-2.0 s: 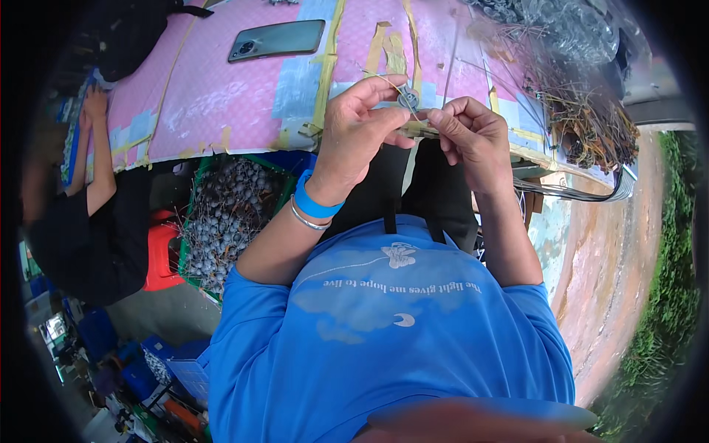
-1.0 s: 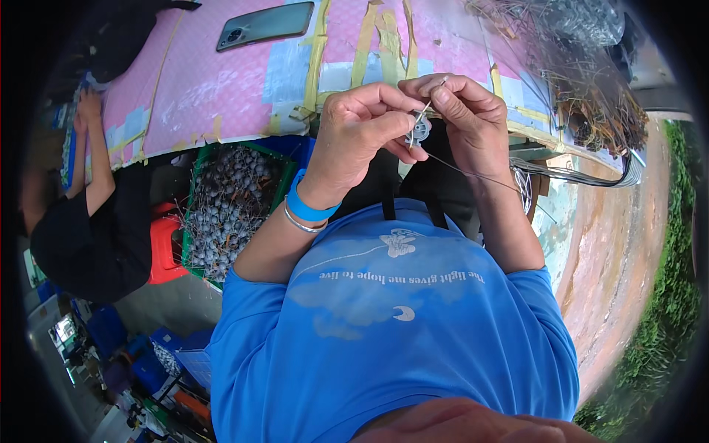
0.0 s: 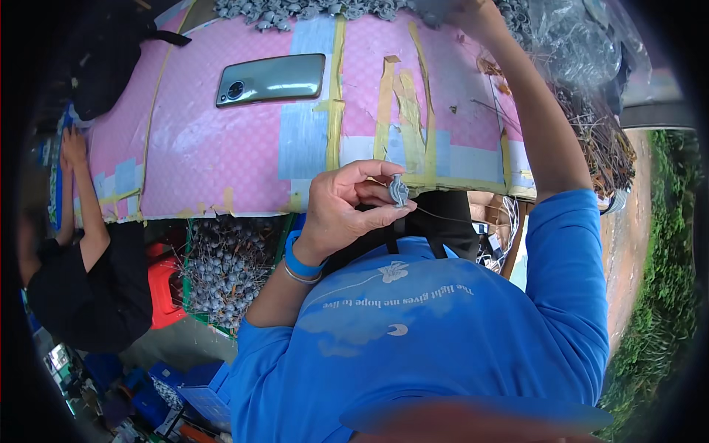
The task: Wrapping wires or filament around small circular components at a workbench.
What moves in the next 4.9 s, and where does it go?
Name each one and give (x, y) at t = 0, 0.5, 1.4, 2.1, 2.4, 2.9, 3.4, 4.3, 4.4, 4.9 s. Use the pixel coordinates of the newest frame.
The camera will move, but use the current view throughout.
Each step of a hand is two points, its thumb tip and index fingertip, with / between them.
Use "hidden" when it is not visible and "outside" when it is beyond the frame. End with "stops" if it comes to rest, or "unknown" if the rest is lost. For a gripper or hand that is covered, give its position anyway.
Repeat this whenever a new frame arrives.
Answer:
gray round plastic housing: (398, 192) (394, 193) (406, 212) (430, 190) (438, 178) (431, 193) (219, 294) hidden hidden hidden
thin wire with amber sleeve: (417, 208) (421, 217) hidden hidden (439, 153) (446, 188) hidden hidden hidden hidden
gray domed plastic cap: hidden (432, 53) (416, 209) (434, 188) (439, 173) (432, 191) (218, 292) hidden hidden hidden
left hand: (403, 209)/(399, 171) (402, 210)/(391, 172) (409, 221)/(405, 202) (423, 206)/(433, 169) (435, 203)/(434, 155) (421, 212)/(416, 197) (215, 306)/(205, 296) (378, 14)/(374, 1) (380, 14)/(380, 1) (414, 84)/(413, 61)
right hand: (453, 10)/(452, 12) (436, 54)/(441, 54) (425, 219)/(420, 203) (447, 189)/(427, 167) (450, 172)/(428, 158) (458, 178)/(450, 166) (443, 177)/(427, 165) (553, 191)/(557, 179) (552, 190)/(556, 178) (535, 175)/(533, 167)

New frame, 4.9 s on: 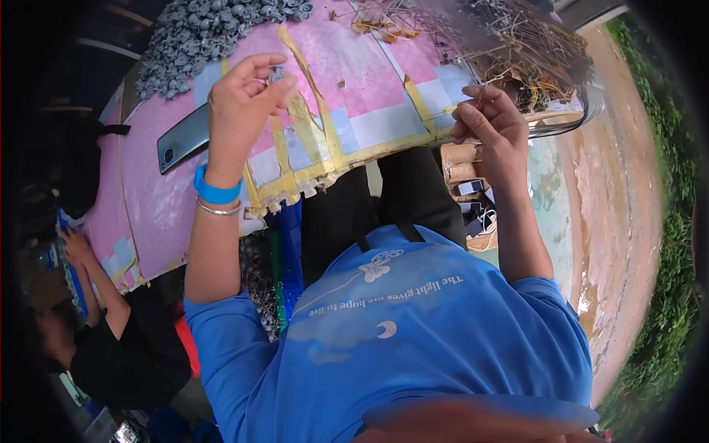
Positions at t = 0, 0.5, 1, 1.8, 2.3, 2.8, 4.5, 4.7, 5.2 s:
gray round plastic housing: (278, 76) (326, 160) (331, 174) (368, 211) (363, 206) (357, 194) (294, 198) (308, 200) (317, 193)
thin wire with amber sleeve: (465, 102) (337, 179) (348, 190) (384, 240) (361, 198) (379, 226) (324, 205) hidden hidden
gray domed plastic cap: hidden hidden hidden hidden hidden hidden (301, 162) (312, 195) (321, 188)
left hand: (291, 83)/(285, 64) (329, 178)/(323, 141) (322, 184)/(320, 151) (355, 212)/(331, 151) (350, 200)/(361, 185) (353, 207)/(348, 175) (308, 209)/(280, 180) (320, 213)/(292, 184) (322, 206)/(306, 178)
right hand: (462, 108)/(458, 101) (349, 175)/(341, 176) (363, 190)/(349, 184) (352, 180)/(336, 179) (367, 151)/(355, 143) (343, 153)/(333, 149) (310, 152)/(297, 132) (329, 203)/(315, 186) (335, 190)/(322, 177)

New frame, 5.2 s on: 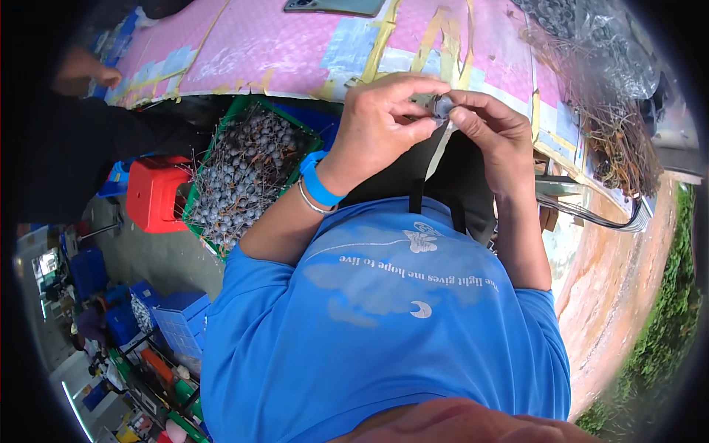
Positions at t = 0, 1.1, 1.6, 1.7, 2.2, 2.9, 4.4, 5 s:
teal smartphone: (335, 6) (335, 6) (335, 6) (335, 6) (335, 6) outside outside outside
gray round plastic housing: (438, 107) (444, 90) (353, 118) (295, 137) hidden hidden hidden hidden
thin wire with amber sleeve: hidden hidden (352, 157) (314, 184) hidden hidden hidden hidden
gray domed plastic cap: (444, 106) (448, 86) (353, 115) (295, 134) hidden hidden hidden hidden
left hand: (429, 121)/(441, 89) (438, 107)/(434, 75) (338, 134)/(327, 120) (288, 151)/(280, 144) (240, 220)/(222, 212) (195, 150)/(181, 137) outside outside
right hand: (457, 115)/(450, 99) (463, 91)/(454, 77) (391, 95)/(380, 83) (386, 100)/(374, 86) (379, 60)/(371, 47) outside (454, 20)/(460, 10) (494, 27)/(501, 33)

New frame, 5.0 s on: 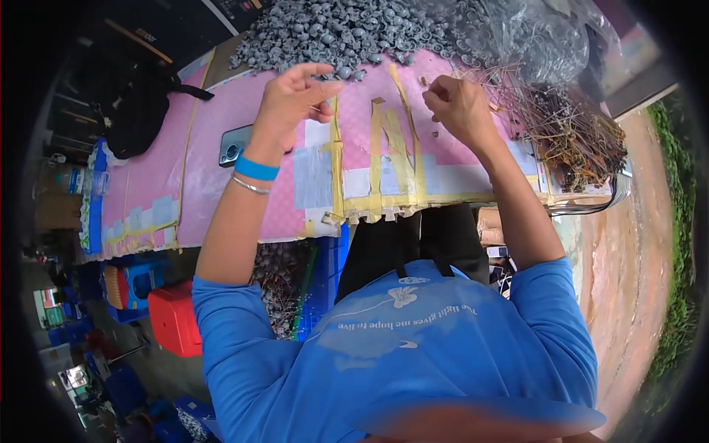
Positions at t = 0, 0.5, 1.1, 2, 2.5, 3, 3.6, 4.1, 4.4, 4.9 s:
gray round plastic housing: (328, 78) (393, 184) (427, 187) (430, 226) (428, 219) (420, 226) (407, 214) (374, 213) (392, 217) (399, 210)
thin wire with amber sleeve: hidden hidden (427, 203) (426, 218) (438, 249) (441, 243) (428, 225) (399, 221) hidden hidden
gray domed plastic cap: hidden hidden hidden hidden hidden hidden hidden (393, 129) (402, 210) (406, 204)
left hand: (338, 86)/(334, 83) (398, 188)/(396, 167) (426, 200)/(426, 172) (422, 216)/(432, 206) (427, 228)/(428, 203) (421, 243)/(424, 210) (411, 231)/(406, 199) (388, 226)/(370, 195) (397, 230)/(387, 201) (398, 220)/(400, 191)
right hand: (425, 91)/(434, 91) (423, 101)/(430, 95) (437, 202)/(441, 181) (437, 208)/(417, 195) (430, 187)/(422, 193) (434, 72)/(433, 73) (419, 71)/(419, 67) (407, 134)/(402, 120) (416, 218)/(407, 202) (417, 212)/(410, 196)

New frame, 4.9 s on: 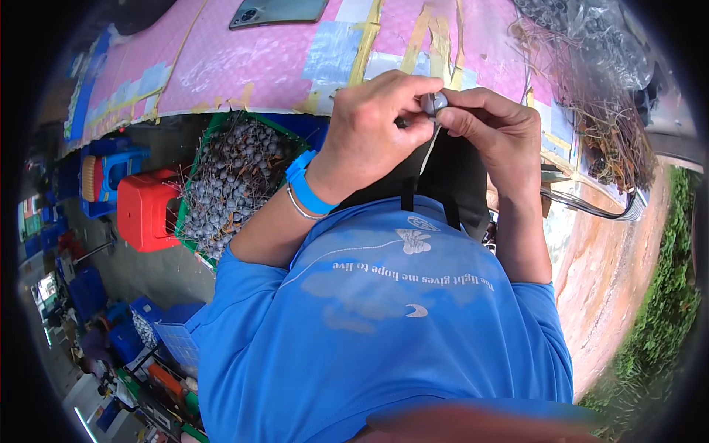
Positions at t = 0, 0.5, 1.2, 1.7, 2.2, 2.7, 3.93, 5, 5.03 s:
gray round plastic housing: (430, 105) (465, 99) (409, 124) hidden hidden hidden hidden hidden hidden
gray domed plastic cap: (439, 102) (469, 94) (412, 121) hidden hidden hidden hidden hidden hidden
gray round plastic housing: hidden hidden hidden hidden outside outside (461, 163) (437, 127) (430, 125)
thin wire with amber sleeve: hidden hidden hidden hidden (480, 96) (487, 95) (451, 196) (459, 145) (452, 145)
left hand: (423, 119)/(439, 83) (453, 128)/(460, 75) (405, 138)/(400, 109) (171, 197)/(152, 190) outside (427, 7)/outside (460, 147)/(470, 142) (432, 143)/(436, 107) (431, 142)/(436, 107)
right hand: (449, 114)/(446, 96) (482, 93)/(456, 73) (446, 109)/(438, 100) (523, 111)/(525, 99) (492, 102)/(491, 93) (500, 96)/(494, 88) (470, 123)/(454, 114) (522, 11)/(519, 10) (531, 9)/(527, 9)

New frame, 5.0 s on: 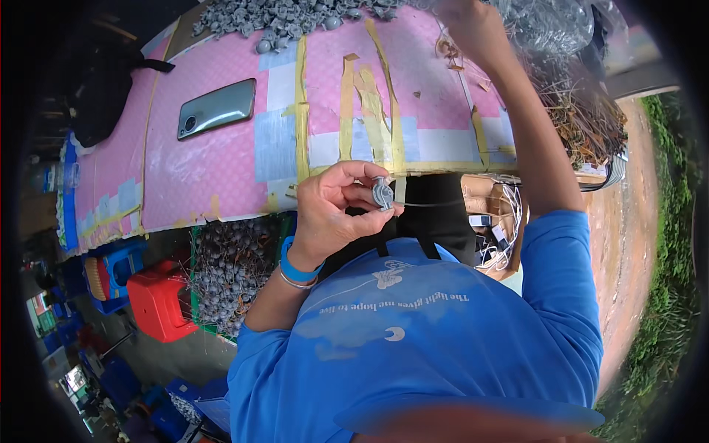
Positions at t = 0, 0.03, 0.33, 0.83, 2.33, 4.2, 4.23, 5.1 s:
gray round plastic housing: (382, 195) (376, 195) (364, 190) (370, 209) (364, 195) (273, 261) (251, 267) hidden
thin wire with amber sleeve: (408, 205) (402, 206) (391, 196) (398, 223) hidden (282, 246) (258, 251) hidden
gray domed plastic cap: hidden hidden hidden hidden (371, 190) (272, 258) (250, 264) hidden
left hand: (382, 212)/(376, 175) (382, 211)/(376, 175) (368, 207)/(362, 172) (376, 227)/(368, 189) (368, 203)/(364, 181) (274, 279)/(263, 266) (256, 283)/(245, 271) outside
right hand: (434, 20)/(431, 19) (442, 12)/(438, 13) (444, 15)/(443, 18) (424, 4)/(422, 3) (381, 200)/(374, 182) (346, 241)/(320, 214) (342, 249)/(313, 215) (414, 154)/(400, 136)

